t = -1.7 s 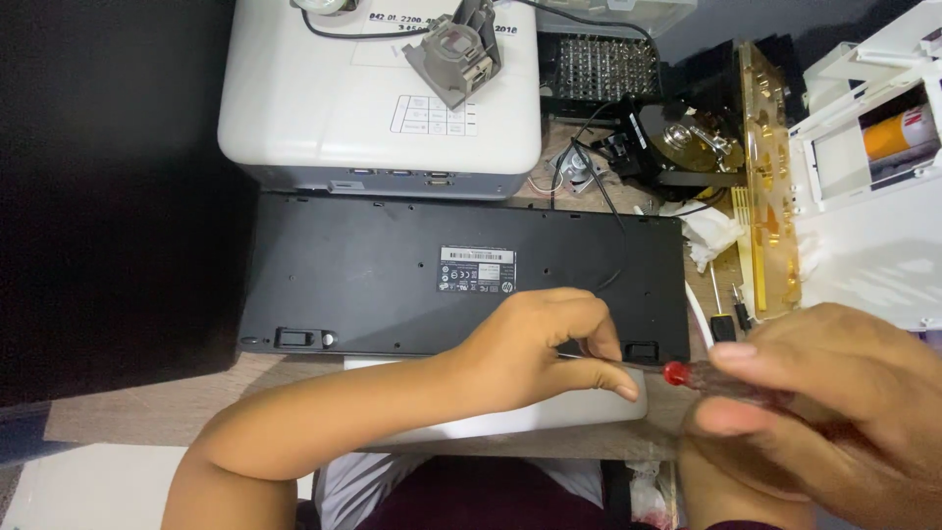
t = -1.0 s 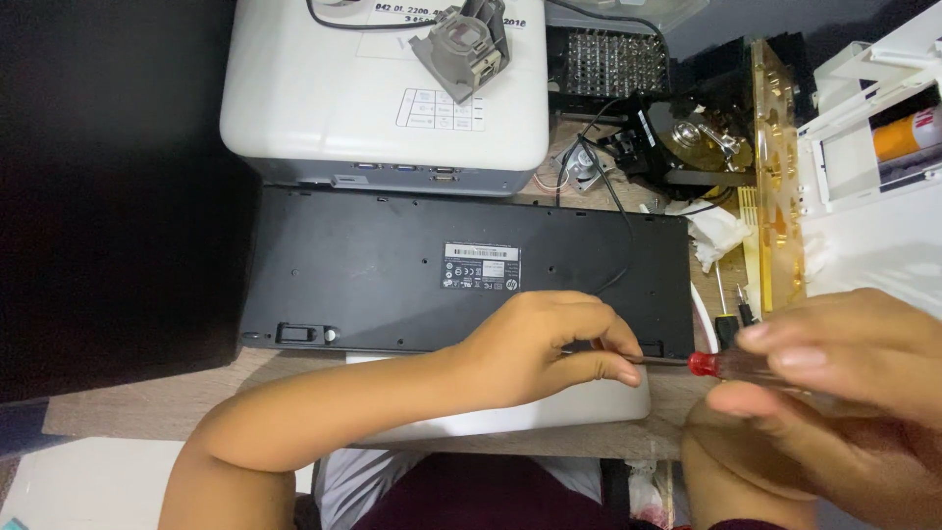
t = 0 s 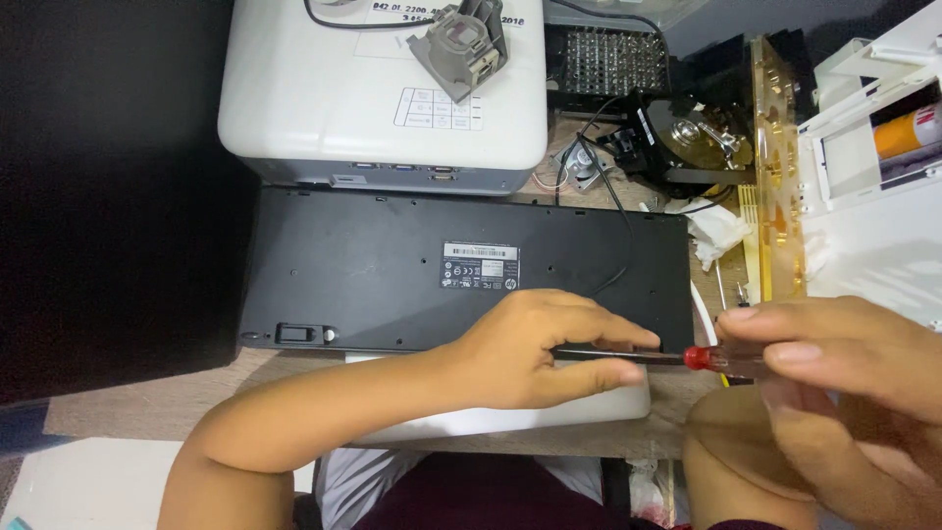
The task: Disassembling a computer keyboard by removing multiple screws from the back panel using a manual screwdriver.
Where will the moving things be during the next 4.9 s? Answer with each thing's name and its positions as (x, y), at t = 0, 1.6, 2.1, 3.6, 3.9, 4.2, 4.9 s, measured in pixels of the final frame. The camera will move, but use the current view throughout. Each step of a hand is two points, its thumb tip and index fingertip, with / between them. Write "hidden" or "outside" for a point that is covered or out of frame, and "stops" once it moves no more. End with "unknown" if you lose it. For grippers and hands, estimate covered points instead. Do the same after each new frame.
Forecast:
long red-handled screwdriver: (692, 358) (846, 260) (819, 165) (716, 222) (710, 213) (754, 226) (699, 190)
left hand: (630, 377)/(651, 348) (530, 224)/(539, 223) (536, 229)/(546, 204) (540, 219)/(536, 234) (547, 232)/(549, 232) (545, 320)/(534, 218) (541, 341)/(534, 236)
right hand: (791, 395)/(784, 359) outside outside (557, 217)/(546, 212) (559, 229)/(559, 221) (602, 186)/(599, 186) (557, 200)/(559, 197)

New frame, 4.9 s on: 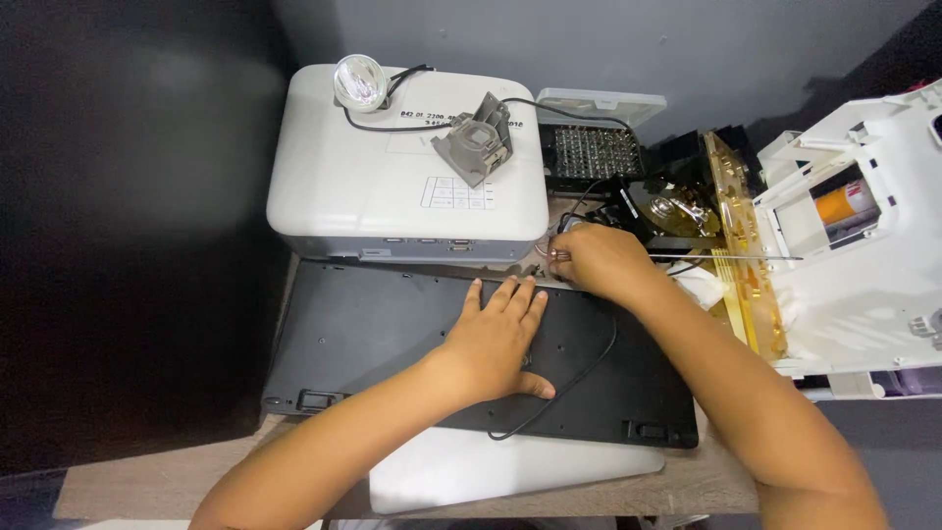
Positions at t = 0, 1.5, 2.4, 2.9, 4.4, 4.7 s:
long red-handled screwdriver: (677, 256) (859, 350) (818, 331) (818, 332) (848, 365) (846, 344)
left hand: (554, 395)/(540, 299) (575, 420)/(604, 345) stops
right hand: (556, 268)/(557, 264) (900, 394)/outside outside/(922, 335) outside/(926, 341) (895, 377)/(893, 327) (896, 333)/(893, 300)

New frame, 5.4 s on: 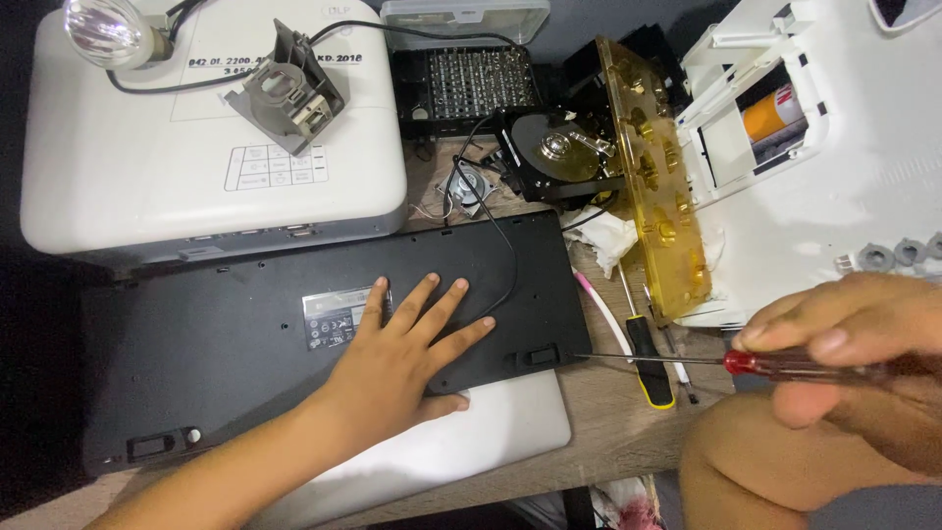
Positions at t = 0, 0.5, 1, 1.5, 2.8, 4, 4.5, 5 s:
long red-handled screwdriver: (724, 361) (715, 355) (636, 401) (625, 402) (661, 343) (705, 363) (706, 375) (717, 345)
left hand: (467, 408)/(490, 323) (470, 404)/(490, 321) (469, 406)/(489, 323) (468, 405)/(489, 322) (560, 360)/(592, 288) (607, 351)/(650, 357) (627, 371)/(623, 364) (620, 358)/(637, 345)
right hand: (810, 431)/(822, 341) (811, 395)/(805, 341) outside/(754, 502) outside/(792, 470) (858, 391)/(802, 409) (781, 410)/(726, 362) (798, 426)/(728, 420) (772, 400)/(759, 297)

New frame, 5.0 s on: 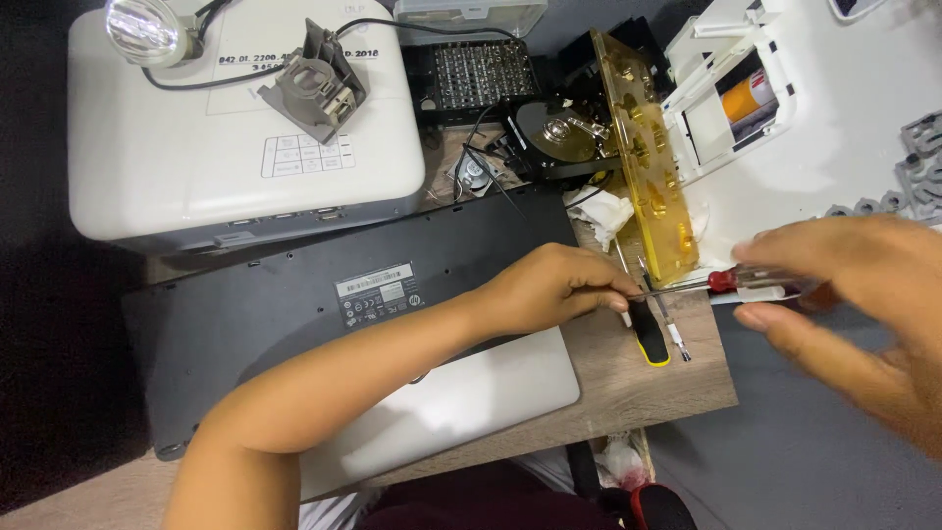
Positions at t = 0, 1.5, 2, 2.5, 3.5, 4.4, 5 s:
black computer keyboard: (365, 311) (379, 311) (377, 310) (379, 310) (396, 300) (383, 334) (383, 334)
long red-handled screwdriver: (709, 284) hidden (792, 193) (782, 197) (607, 276) (596, 316) (443, 254)
small dark screw: hidden (602, 252) (602, 253) (599, 254) hidden hidden (400, 226)
left hand: (625, 309)/(639, 298) (591, 270)/(600, 248) (591, 265)/(599, 251) (591, 264)/(596, 257) (229, 394)/(240, 384) (327, 355)/(341, 346) (403, 231)/(416, 234)

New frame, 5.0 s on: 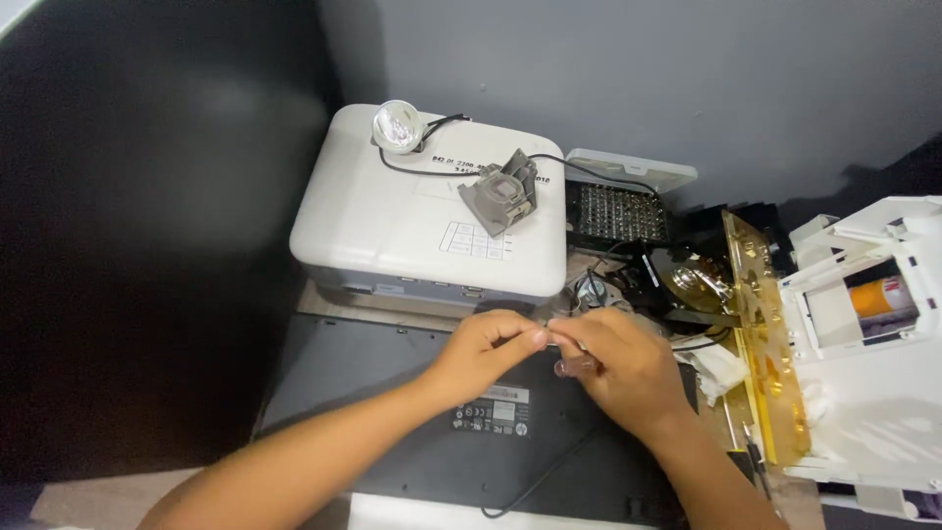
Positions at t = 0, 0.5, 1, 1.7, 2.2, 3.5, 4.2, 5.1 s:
black computer keyboard: (474, 418) (474, 418) (485, 420) (476, 430) (481, 427) (463, 439) stops
long red-handled screwdriver: (583, 364) (576, 373) (696, 357) (675, 347) (765, 318) (852, 362) (842, 359) (854, 335)
left hand: (546, 332)/(553, 338) (541, 331)/(547, 344) (542, 366)/(545, 342) (543, 381)/(549, 359) (542, 381)/(552, 354) (644, 427)/(633, 371) (647, 423)/(647, 369) (644, 423)/(643, 368)
right hand: (555, 336)/(551, 330) (551, 341)/(548, 336) (595, 326)/(586, 318) (578, 334)/(575, 330) (715, 301)/(695, 283) outside outside outside/(928, 308)

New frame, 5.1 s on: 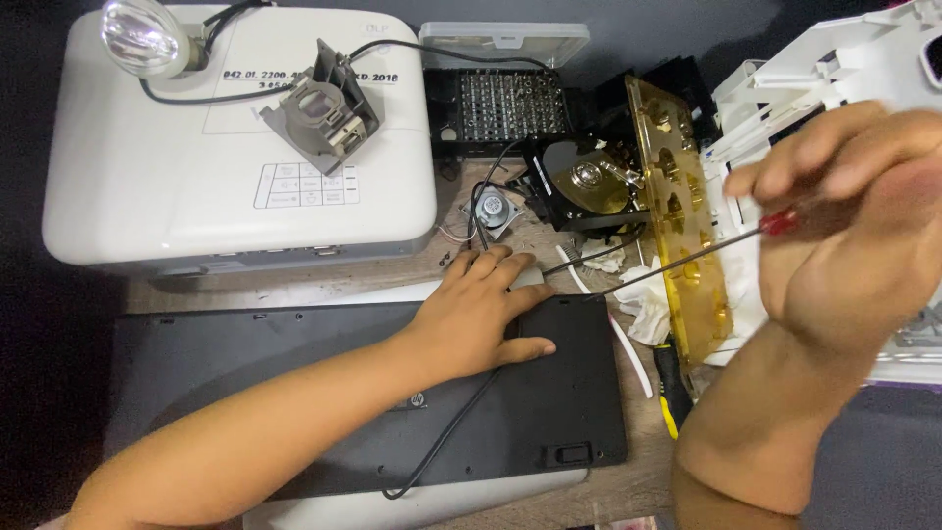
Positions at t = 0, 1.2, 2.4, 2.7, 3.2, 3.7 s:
long red-handled screwdriver: (751, 233) (742, 286) (767, 279) (763, 266) (744, 306) (764, 286)
right hand: (923, 166)/(843, 181) (829, 296)/(830, 266) (840, 276)/(869, 209) (833, 278)/(831, 202) (815, 314)/(852, 264) (827, 264)/(853, 213)

